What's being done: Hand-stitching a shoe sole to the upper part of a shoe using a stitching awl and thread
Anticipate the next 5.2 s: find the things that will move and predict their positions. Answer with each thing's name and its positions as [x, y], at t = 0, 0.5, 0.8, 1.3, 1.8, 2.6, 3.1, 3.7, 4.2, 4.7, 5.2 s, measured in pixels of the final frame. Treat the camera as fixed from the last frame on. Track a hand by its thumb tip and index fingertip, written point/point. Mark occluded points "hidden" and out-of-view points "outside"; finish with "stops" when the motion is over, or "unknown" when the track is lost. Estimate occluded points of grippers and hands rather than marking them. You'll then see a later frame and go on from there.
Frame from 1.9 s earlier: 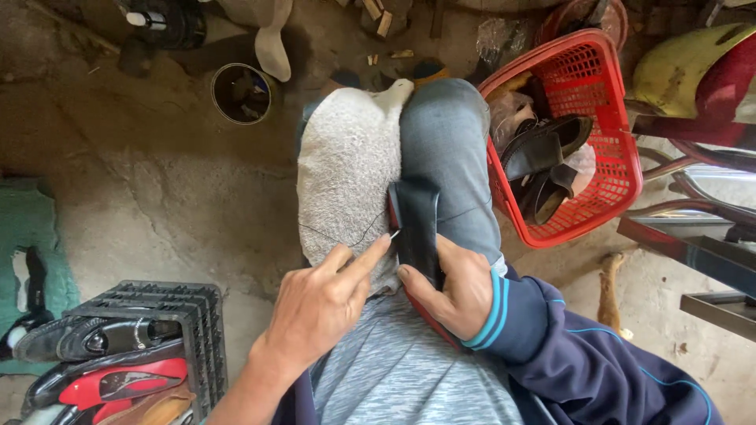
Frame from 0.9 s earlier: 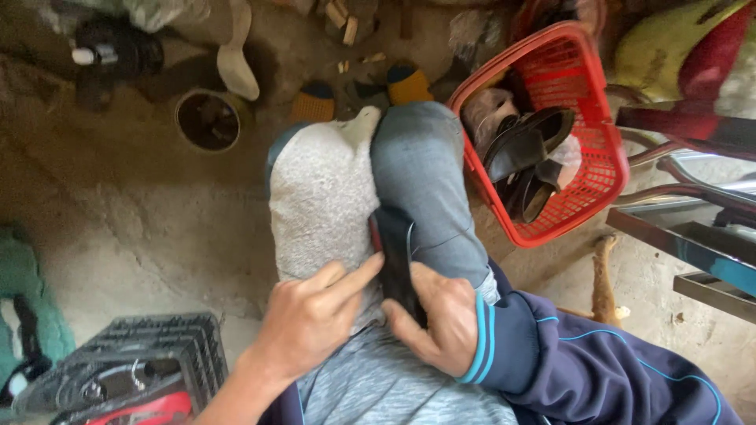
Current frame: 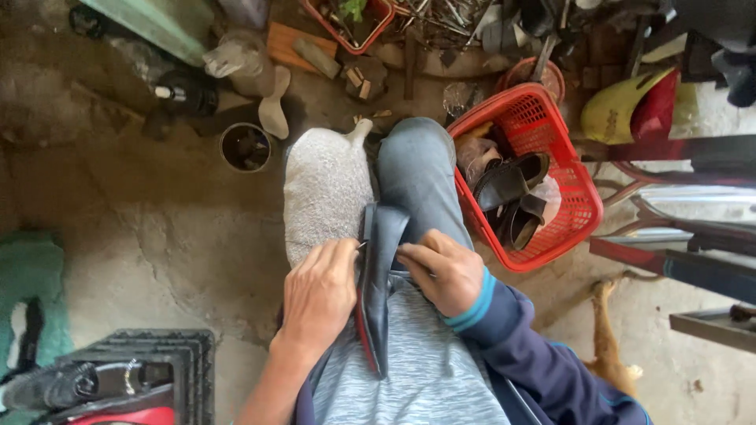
black pointed shoe with red sole: [376, 287] [382, 278] [382, 270] [383, 256] [386, 251] [379, 259] [405, 243] [407, 272] [408, 271] [408, 272] [397, 271]
stitching awl: [357, 247] [366, 241] [365, 237] [364, 231] [354, 233] [352, 279] [374, 297] [350, 268] [344, 277] [350, 275] [377, 308]
thin black thread: hidden hidden hidden hidden hidden hidden [336, 235] [309, 250] [299, 253] [301, 255] [325, 245]
left hand: [355, 257]/[357, 251] [368, 248]/[364, 241] [367, 245]/[362, 237] [369, 240]/[360, 236] [375, 239]/[332, 251] [378, 279]/[351, 259] [399, 282]/[392, 242] [380, 248]/[368, 242] [355, 256]/[357, 249] [366, 260]/[372, 254] [376, 278]/[361, 302]
right hand: [404, 260]/[402, 251] [410, 246]/[406, 233] [389, 247]/[386, 231] [408, 244]/[398, 233] [412, 229]/[402, 228] [406, 287]/[388, 274] [401, 242]/[394, 245] [417, 242]/[411, 251] [428, 244]/[420, 249] [416, 249]/[408, 258] [381, 238]/[397, 257]

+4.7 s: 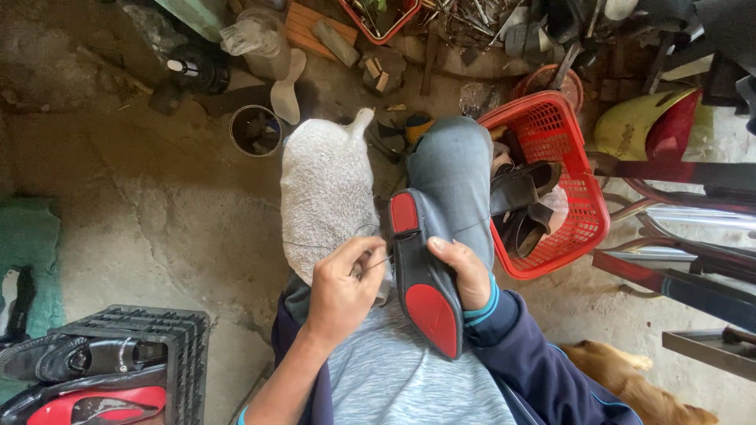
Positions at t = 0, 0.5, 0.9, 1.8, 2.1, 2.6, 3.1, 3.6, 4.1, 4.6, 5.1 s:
black pointed shoe with red sole: [423, 272] [412, 269] [413, 269] [423, 277] [404, 270] stops
stitching awl: [364, 270] [391, 306] [394, 314] [349, 277] [326, 279] [347, 273] [352, 257] [368, 255] [377, 253] [380, 258] [364, 258]
thin black thread: [319, 247] [344, 241] [345, 238] [338, 248] [335, 241] [354, 242] [424, 216] hidden hidden hidden [330, 197]
left hand: [382, 256]/[388, 251] [392, 276]/[375, 299] [394, 279]/[373, 307] [375, 267]/[380, 264] [355, 268]/[361, 267] [362, 260]/[367, 257] [357, 239]/[353, 247] [346, 229]/[362, 219] [348, 232]/[358, 223] [351, 237]/[366, 226] [343, 242]/[344, 223]
right hand: [430, 248]/[420, 256] [395, 235]/[410, 255] [395, 231]/[415, 250] [422, 237]/[425, 256] [402, 231]/[398, 237] [381, 251]/[371, 242] [514, 205]/[509, 211] [480, 9]/[449, 20] [290, 165]/[264, 159] [179, 151]/[160, 93] [357, 170]/[352, 142]

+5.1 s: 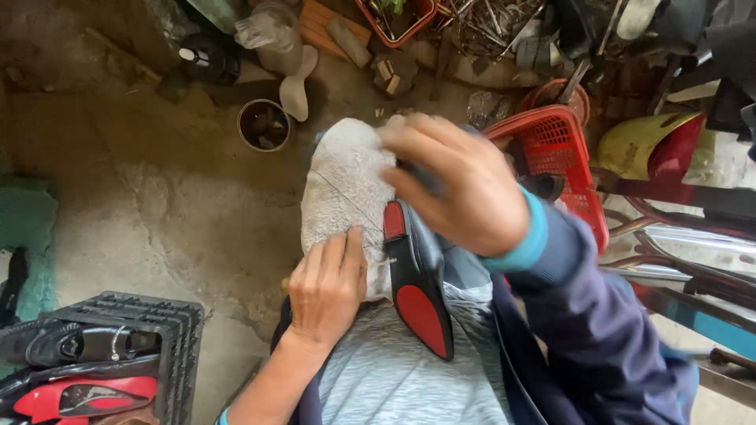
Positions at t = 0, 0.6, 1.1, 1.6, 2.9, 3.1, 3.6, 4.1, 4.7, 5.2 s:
black pointed shoe with red sole: [417, 277] [415, 277] [417, 276] [417, 278] [434, 294] [432, 293] [418, 258] [437, 259] [443, 257] [443, 257]
stitching awl: [373, 263] [384, 237] hidden hidden [399, 271] [389, 276] [375, 267] [375, 257] [389, 263] [392, 262]
thin black thread: [352, 203] [349, 197] [348, 256] [350, 241] [332, 245] stops
left hand: [353, 246]/[355, 227] [370, 224]/[384, 208] [226, 322]/[231, 325] [227, 246]/[235, 229] [400, 263]/[399, 252] [399, 265]/[401, 264] [387, 256]/[393, 241] [388, 251]/[399, 228] [408, 257]/[422, 245] [409, 253]/[423, 239]
right hand: [378, 177]/[375, 149] [433, 273]/[420, 260] [427, 267]/[411, 275] [409, 275]/[405, 281] [516, 294]/[512, 319] [473, 308]/[456, 285] [415, 284]/[425, 271] [487, 276]/[467, 298] [482, 286]/[489, 308] [495, 296]/[501, 316]

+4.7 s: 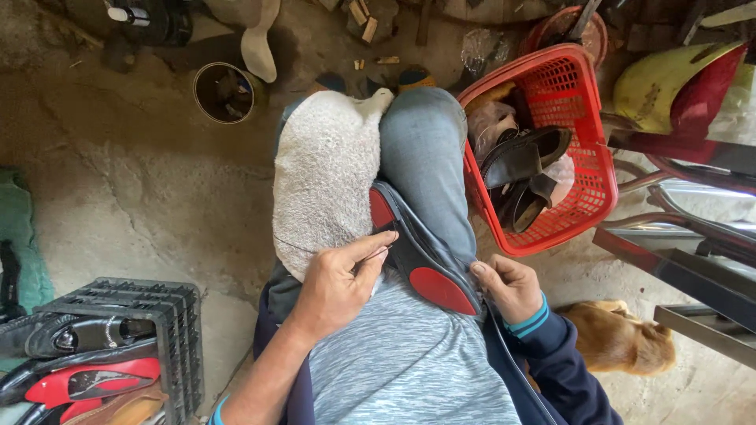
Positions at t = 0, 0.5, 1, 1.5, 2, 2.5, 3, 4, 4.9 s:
black pointed shoe with red sole: [423, 251] [423, 251] [423, 251] [406, 253] [409, 250] [410, 253] [406, 258] [380, 266] [387, 281]
stitching awl: [360, 262] [363, 260] [352, 256] hidden hidden hidden hidden [319, 320] [387, 388]
left hand: [381, 254]/[397, 239] [382, 249]/[398, 231] [375, 236]/[387, 235] [387, 221]/[358, 197] [388, 206]/[364, 175] [392, 195]/[378, 174] [376, 219]/[370, 183] [360, 303]/[332, 227] [416, 341]/[426, 317]
right hand: [473, 265]/[481, 287] [488, 273]/[494, 293] [526, 264]/[523, 283] [510, 292]/[497, 314] [442, 255]/[439, 243] [444, 265]/[442, 265] [549, 238]/[529, 226] [391, 292]/[409, 293] [410, 244]/[392, 235]

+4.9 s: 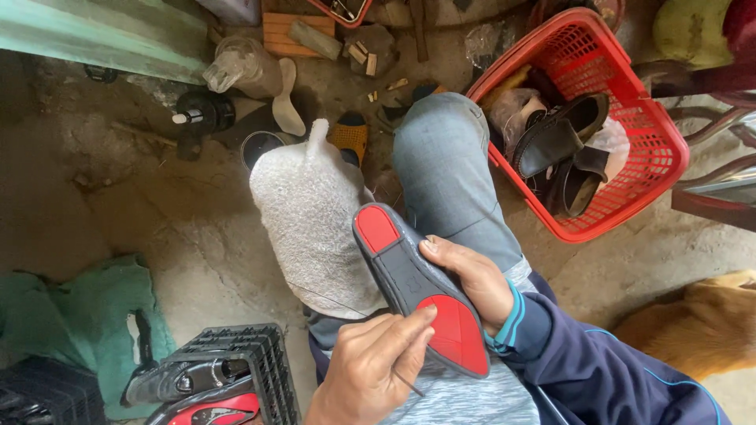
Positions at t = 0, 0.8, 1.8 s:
black pointed shoe with red sole: [419, 287] [424, 256] [424, 243]
stitching awl: [404, 381] hidden [324, 247]
left hand: [428, 334]/[432, 310] [427, 336]/[441, 317] [349, 228]/[362, 220]
right hand: [426, 246]/[413, 242] [423, 253]/[427, 213] outside

